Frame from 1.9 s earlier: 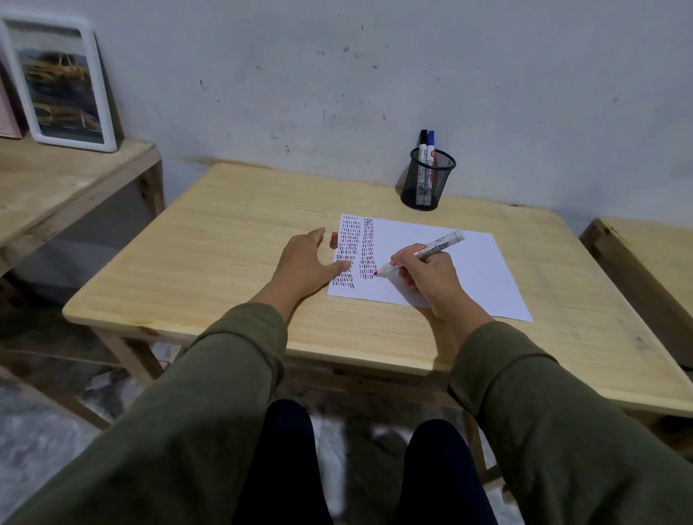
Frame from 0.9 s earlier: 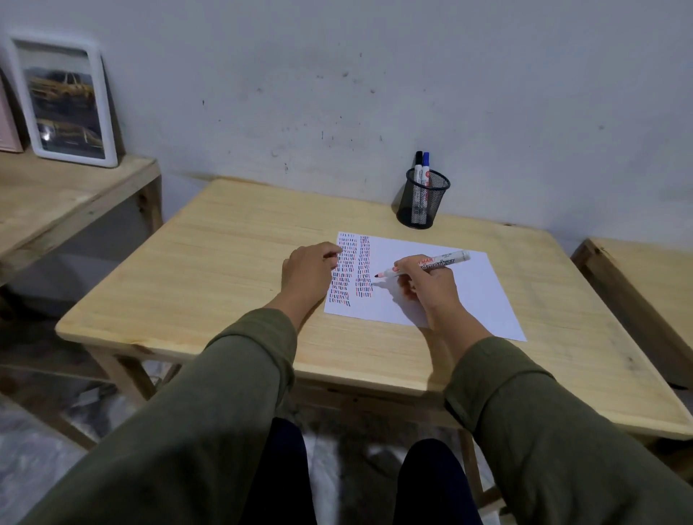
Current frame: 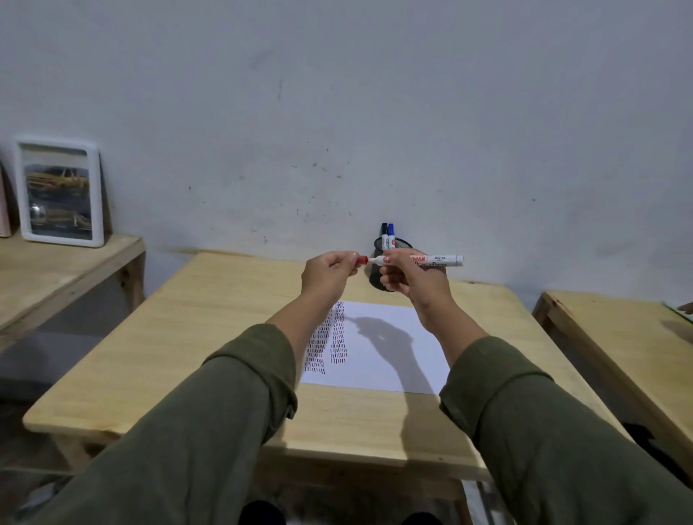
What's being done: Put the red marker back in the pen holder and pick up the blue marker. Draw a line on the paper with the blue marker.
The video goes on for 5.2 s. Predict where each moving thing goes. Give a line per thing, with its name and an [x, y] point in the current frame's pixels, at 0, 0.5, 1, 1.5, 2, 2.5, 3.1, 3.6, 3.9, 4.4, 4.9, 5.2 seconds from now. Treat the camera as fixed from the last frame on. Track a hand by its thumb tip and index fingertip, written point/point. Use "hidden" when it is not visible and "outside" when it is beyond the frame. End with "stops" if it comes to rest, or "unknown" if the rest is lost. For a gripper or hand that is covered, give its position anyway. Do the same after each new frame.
red marker: [416, 261] [423, 255] [406, 250] [422, 215] [406, 226] [398, 250] [395, 251] stops
blue marker: [391, 245] [391, 245] [391, 245] [391, 245] [391, 245] [391, 245] [396, 248] [414, 214] [410, 240] [428, 243] [410, 246] [423, 274]
red marker cap: [361, 260] [377, 253] [373, 229] [429, 185] [409, 202] [397, 228] [394, 228] stops
blue marker cap: [391, 229] [391, 229] [391, 229] [391, 229] [391, 229] [391, 229] [398, 230] [410, 188] [388, 210] [381, 239] [366, 235] [322, 254]
left hand: [353, 253]/[360, 256] [373, 252]/[376, 251] [366, 224]/[365, 217] [394, 231]/[378, 219] [392, 245]/[380, 232] [392, 247]/[378, 234] [392, 248]/[379, 234] [384, 202]/[386, 199] [388, 209]/[390, 208] [385, 239]/[389, 232] [368, 236]/[371, 227] [329, 247]/[325, 252]
right hand: [388, 258]/[384, 255] [391, 249]/[388, 249] [428, 231]/[393, 236] [420, 218]/[437, 185] [405, 229]/[410, 190] [401, 239]/[397, 218] [390, 242]/[397, 226] [409, 198]/[427, 187] [394, 219]/[406, 209] [419, 228]/[410, 234] [405, 229]/[395, 237] [408, 259]/[401, 258]

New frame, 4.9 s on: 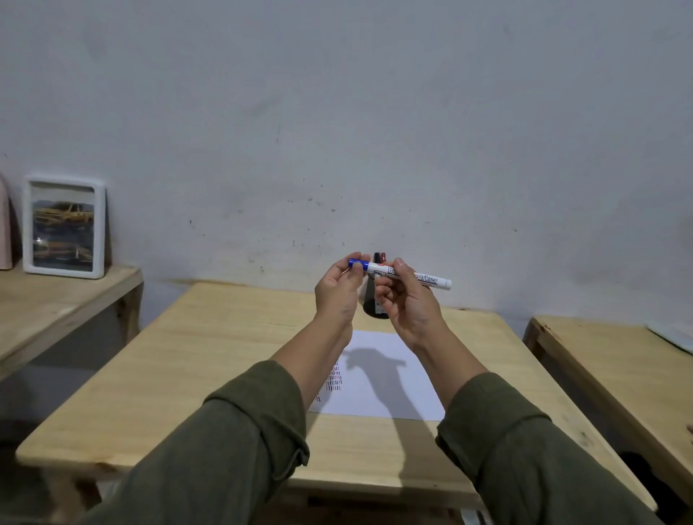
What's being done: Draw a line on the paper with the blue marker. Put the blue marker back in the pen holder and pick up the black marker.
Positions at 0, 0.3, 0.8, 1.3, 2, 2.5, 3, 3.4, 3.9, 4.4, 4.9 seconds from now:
blue marker: [400, 274] [412, 302] [391, 365] [381, 376] [379, 375] [382, 362] [370, 332] [389, 320] [382, 288] [403, 242] [389, 279]
blue marker cap: [358, 264] [318, 282] [304, 366] [303, 369] [303, 369] [292, 350] [318, 326] [344, 317] [364, 258] [413, 220] [389, 257]
left hand: [361, 265]/[364, 257] [324, 276]/[320, 281] [312, 365]/[307, 366] [315, 369]/[303, 361] [315, 370]/[302, 359] [294, 345]/[297, 343] [316, 319]/[316, 318] [343, 311]/[340, 312] [361, 253]/[363, 251] [383, 266]/[366, 255] [379, 274]/[369, 265]
right hand: [395, 258]/[385, 266] [398, 286]/[391, 286] [372, 357]/[373, 354] [365, 370]/[361, 376] [362, 371]/[359, 374] [361, 353]/[357, 352] [347, 326]/[342, 321] [360, 314]/[355, 314] [391, 275]/[372, 277] [400, 246]/[419, 207] [388, 274]/[384, 249]

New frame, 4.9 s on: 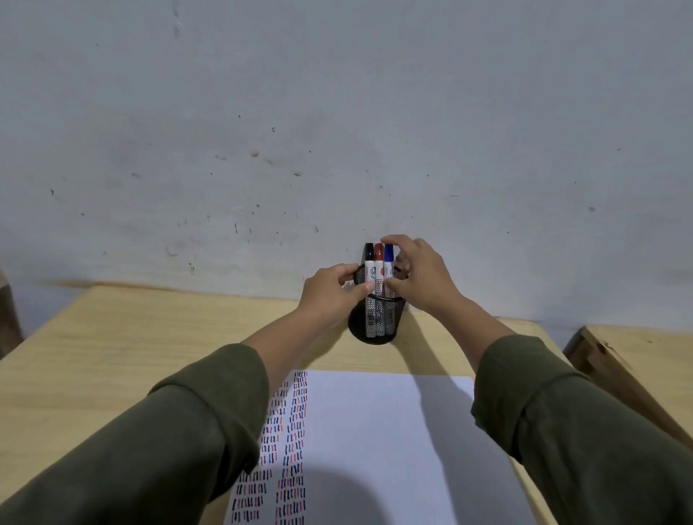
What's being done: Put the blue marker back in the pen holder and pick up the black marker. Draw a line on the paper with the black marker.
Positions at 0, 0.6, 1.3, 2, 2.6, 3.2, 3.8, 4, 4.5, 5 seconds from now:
black marker: [369, 288] [378, 290] [412, 332] [414, 458] [399, 480] [408, 442] [387, 476] [376, 500] [386, 475] [383, 470]
black marker cap: [369, 251] [379, 257] [377, 273] [326, 430] [237, 426] [226, 416] [218, 442] stops
left hand: [373, 284]/[357, 263] [373, 285]/[353, 260] [377, 261]/[386, 248] [327, 433]/[339, 387] [248, 417]/[258, 420] [230, 417]/[229, 409] [228, 496]/[187, 442] outside/[193, 465] outside/[190, 468] outside/[191, 468]
right hand: [388, 278]/[381, 238] [372, 271]/[375, 250] [387, 285]/[400, 257] [430, 444]/[397, 468] [383, 474]/[353, 477] [387, 430]/[373, 429] [349, 473]/[345, 477] [333, 506]/[331, 524] [353, 497]/[355, 489] [351, 494]/[358, 483]

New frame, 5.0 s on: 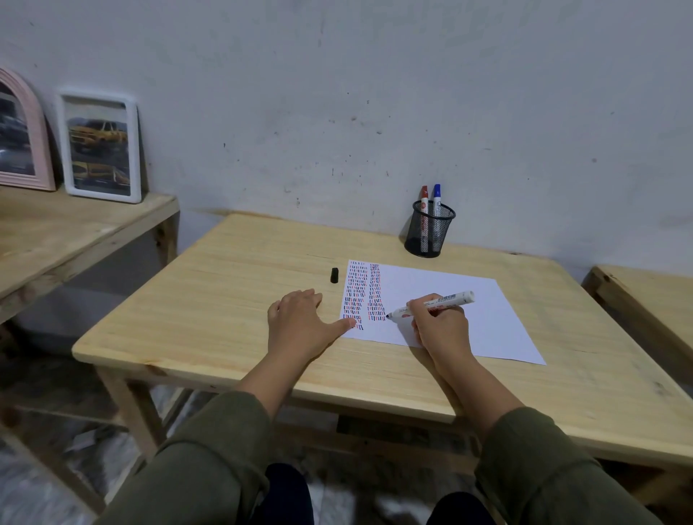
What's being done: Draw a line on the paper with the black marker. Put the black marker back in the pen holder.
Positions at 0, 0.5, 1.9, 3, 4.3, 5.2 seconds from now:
black marker: [431, 306] [431, 307] [429, 250] [446, 251] [438, 189] [423, 214]
black marker cap: [335, 275] [335, 275] [367, 248] [395, 235] [449, 169] [422, 190]
left hand: [355, 317]/[319, 289] [355, 317]/[318, 290] [360, 243]/[368, 238] [390, 233]/[397, 222] [428, 205]/[420, 201] [422, 207]/[416, 205]
right hand: [414, 302]/[416, 310] [414, 303]/[413, 309] [409, 239]/[402, 240] [444, 240]/[426, 235] [439, 191]/[449, 155] [430, 203]/[433, 170]

